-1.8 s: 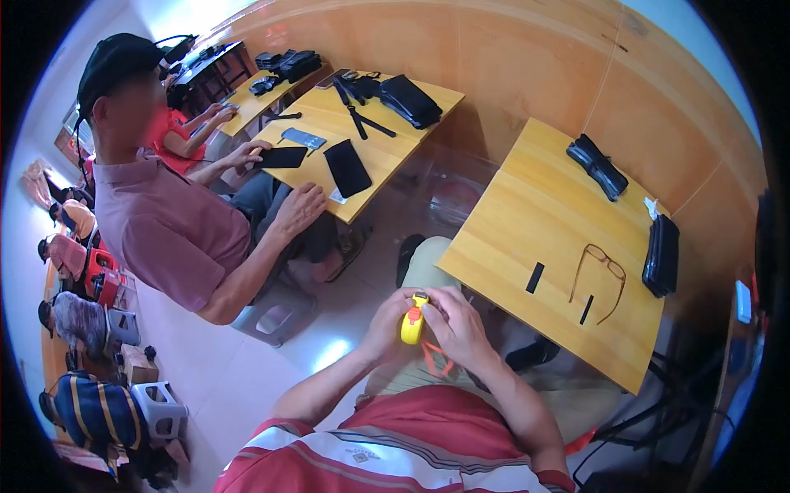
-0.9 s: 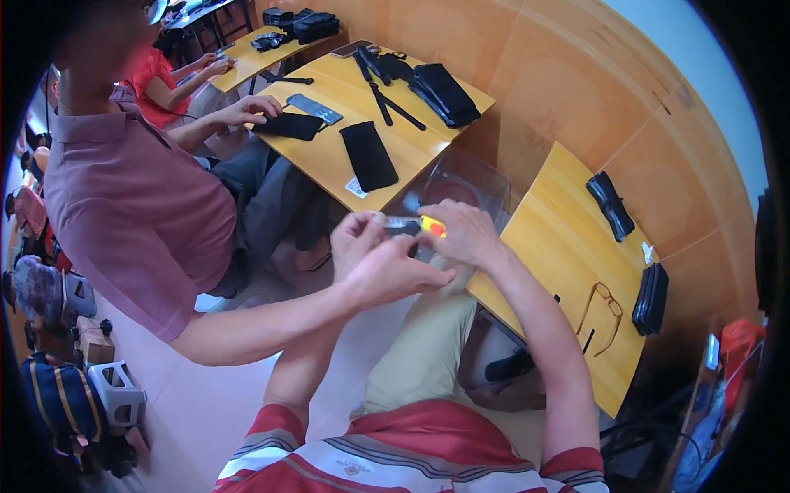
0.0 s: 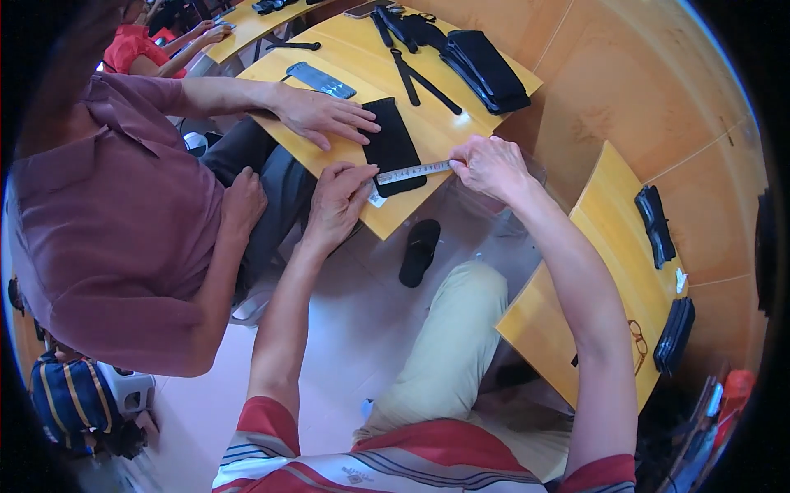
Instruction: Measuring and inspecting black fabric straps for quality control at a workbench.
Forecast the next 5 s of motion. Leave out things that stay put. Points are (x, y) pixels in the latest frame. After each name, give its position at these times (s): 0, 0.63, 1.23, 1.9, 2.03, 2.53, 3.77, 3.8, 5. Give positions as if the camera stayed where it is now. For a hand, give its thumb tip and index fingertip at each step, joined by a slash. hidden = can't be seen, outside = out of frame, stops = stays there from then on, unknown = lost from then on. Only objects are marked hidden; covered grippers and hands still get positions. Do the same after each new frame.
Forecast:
yellow tape measure: (457, 164) (452, 165) (456, 166) (455, 166) (457, 167) (436, 274) (479, 387) (479, 386) (479, 403)
left hand: (369, 190)/(372, 170) (373, 187)/(374, 177) (377, 189)/(374, 178) (376, 189)/(374, 179) (378, 189)/(376, 180) (406, 273)/(407, 262) (469, 369)/(485, 360) (470, 369)/(485, 358) (471, 380)/(482, 366)
right hand: (461, 163)/(460, 165) (454, 163)/(455, 163) (456, 165)/(461, 168) (454, 165)/(459, 167) (455, 166)/(460, 168) (425, 291)/(437, 249) (464, 403)/(487, 371) (464, 403)/(488, 371) (463, 417)/(492, 391)

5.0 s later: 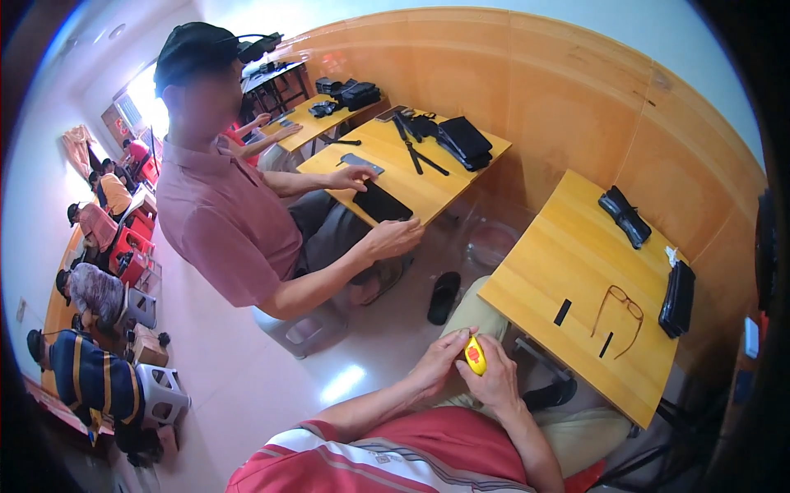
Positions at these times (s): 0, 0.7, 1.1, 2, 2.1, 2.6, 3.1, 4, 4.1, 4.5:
yellow tape measure: (474, 355) (454, 356) (384, 293) hidden hidden hidden hidden (475, 258) stops
brown-framed eyeglasses: (622, 307) (622, 307) (622, 307) (622, 307) (622, 307) (622, 307) (622, 307) (581, 342) (578, 350) (564, 361)
left hand: (463, 332)/(476, 331) (445, 325)/(459, 325) (370, 265)/(381, 266) (343, 248)/(361, 245) (373, 258)/(386, 259) (480, 319)/(482, 311) (497, 347)/(501, 340) (550, 336)/(561, 324) (547, 342)/(557, 331) (542, 339)/(543, 337)
right hand: (460, 364)/(479, 336) (453, 370)/(469, 338) (459, 367)/(467, 345) (471, 366)/(479, 350) (477, 365)/(485, 349) (545, 360)/(551, 352) (636, 347)/(636, 333) (617, 374)/(622, 368) (614, 376)/(620, 369) (595, 374)/(598, 369)

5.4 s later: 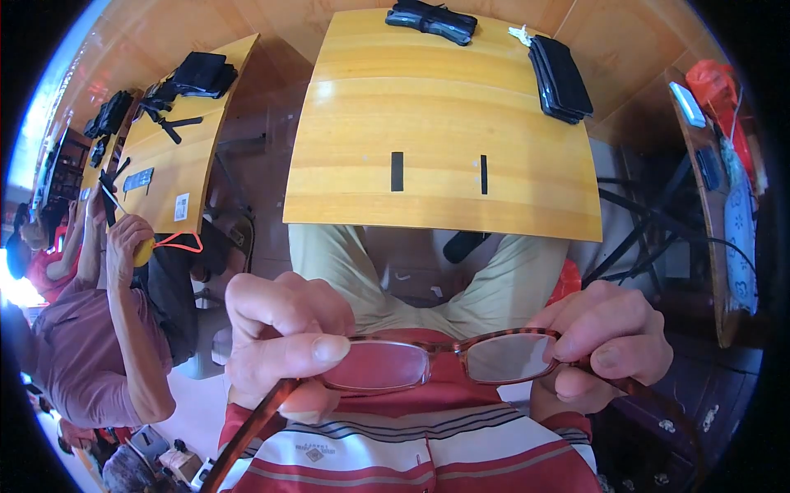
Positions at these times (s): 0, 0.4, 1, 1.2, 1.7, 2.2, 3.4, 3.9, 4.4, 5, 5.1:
brown-framed eyeglasses: (444, 352) (448, 380) hidden hidden hidden hidden hidden hidden hidden hidden hidden
left hand: (329, 431)/(337, 352) outside/(282, 437) outside outside outside outside (346, 257)/(336, 265) (348, 253)/(334, 260) (350, 244)/(338, 247) (358, 240)/(348, 240) (356, 240)/(346, 240)
right hand: (551, 390)/(592, 357) (566, 430)/(637, 430) (626, 487)/(646, 478) unknown

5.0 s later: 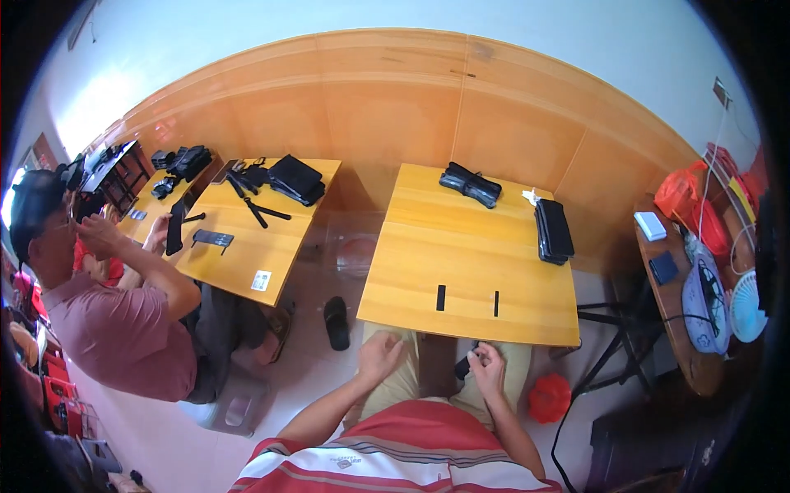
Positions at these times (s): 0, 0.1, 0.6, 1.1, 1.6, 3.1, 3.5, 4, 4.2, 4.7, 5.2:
left hand: (403, 343)/(394, 343) (401, 343)/(392, 343) (396, 344)/(387, 345) (397, 345)/(387, 347) (390, 321)/(389, 329) (440, 423)/(437, 421) (440, 406)/(437, 403) (458, 382)/(456, 373) (461, 369)/(461, 360) (430, 278)/(428, 275) (438, 251)/(433, 251)
right hand: (474, 353)/(478, 347) (484, 346)/(482, 343) (505, 334)/(497, 340) (507, 332)/(500, 333) (500, 329)/(492, 328) (497, 348)/(490, 348) (498, 336)/(490, 336) (504, 329)/(491, 334) (503, 327)/(492, 332) (499, 295)/(496, 308) (490, 197)/(496, 196)

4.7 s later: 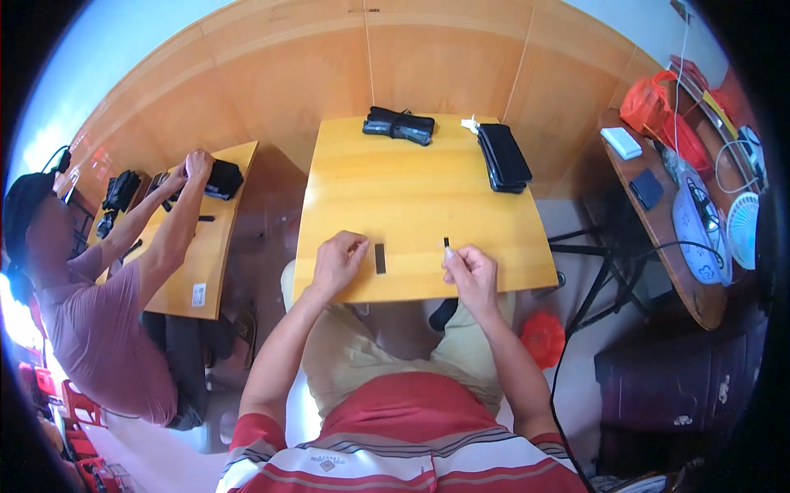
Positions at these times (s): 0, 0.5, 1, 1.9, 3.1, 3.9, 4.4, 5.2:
left hand: (365, 245)/(363, 241) (372, 210)/(366, 211) (373, 211)/(367, 213) (405, 174)/(399, 167) (419, 142)/(405, 133) (426, 144)/(410, 136) stops
right hand: (448, 251)/(448, 266) (422, 135)/(430, 132) (420, 147)/(428, 141) (425, 131)/(431, 129) (412, 124)/(418, 115) (417, 121)/(425, 119) (422, 105)/(429, 105) (455, 84)/(453, 84)

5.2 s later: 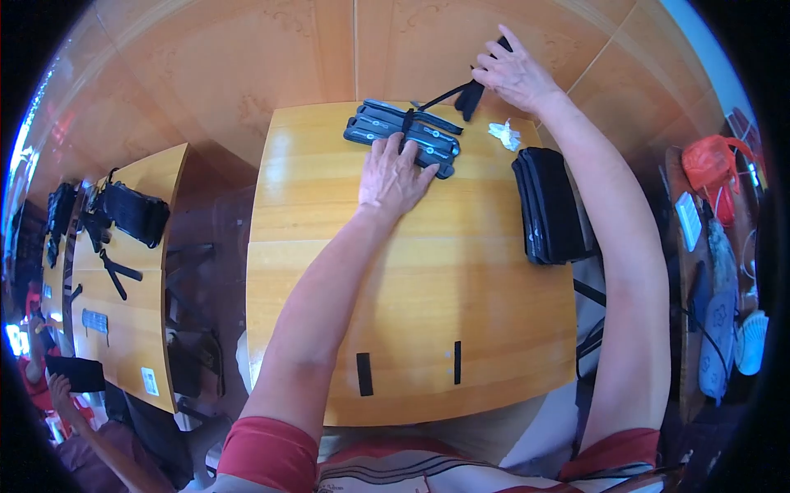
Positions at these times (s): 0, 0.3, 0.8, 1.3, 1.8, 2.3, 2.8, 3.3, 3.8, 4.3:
black fabric strap: (472, 95) (476, 117) (461, 150) (420, 177) (445, 223) (444, 312) (421, 366) (456, 222) (414, 133) (380, 153)
black fabric strap: (452, 92) (449, 101) (437, 144) (416, 161) (430, 222) (417, 300) (371, 383) (237, 398) (270, 413) (296, 409)
left hand: (434, 167)/(411, 147) (432, 167)/(410, 147) (434, 168)/(416, 148) (431, 163)/(412, 130) (428, 172)/(409, 129) (453, 319)/(461, 296) (384, 387)/(391, 359) (231, 397)/(228, 373) (278, 417)/(273, 392) (310, 418)/(301, 388)
right hand: (492, 73)/(487, 72) (479, 74)/(481, 77) (493, 125)/(484, 124) (458, 187)/(458, 176) (457, 251)/(465, 243) (469, 330)/(477, 306) (434, 378)/(433, 349) (476, 250)/(483, 233) (439, 156)/(450, 140) (380, 272)/(383, 256)

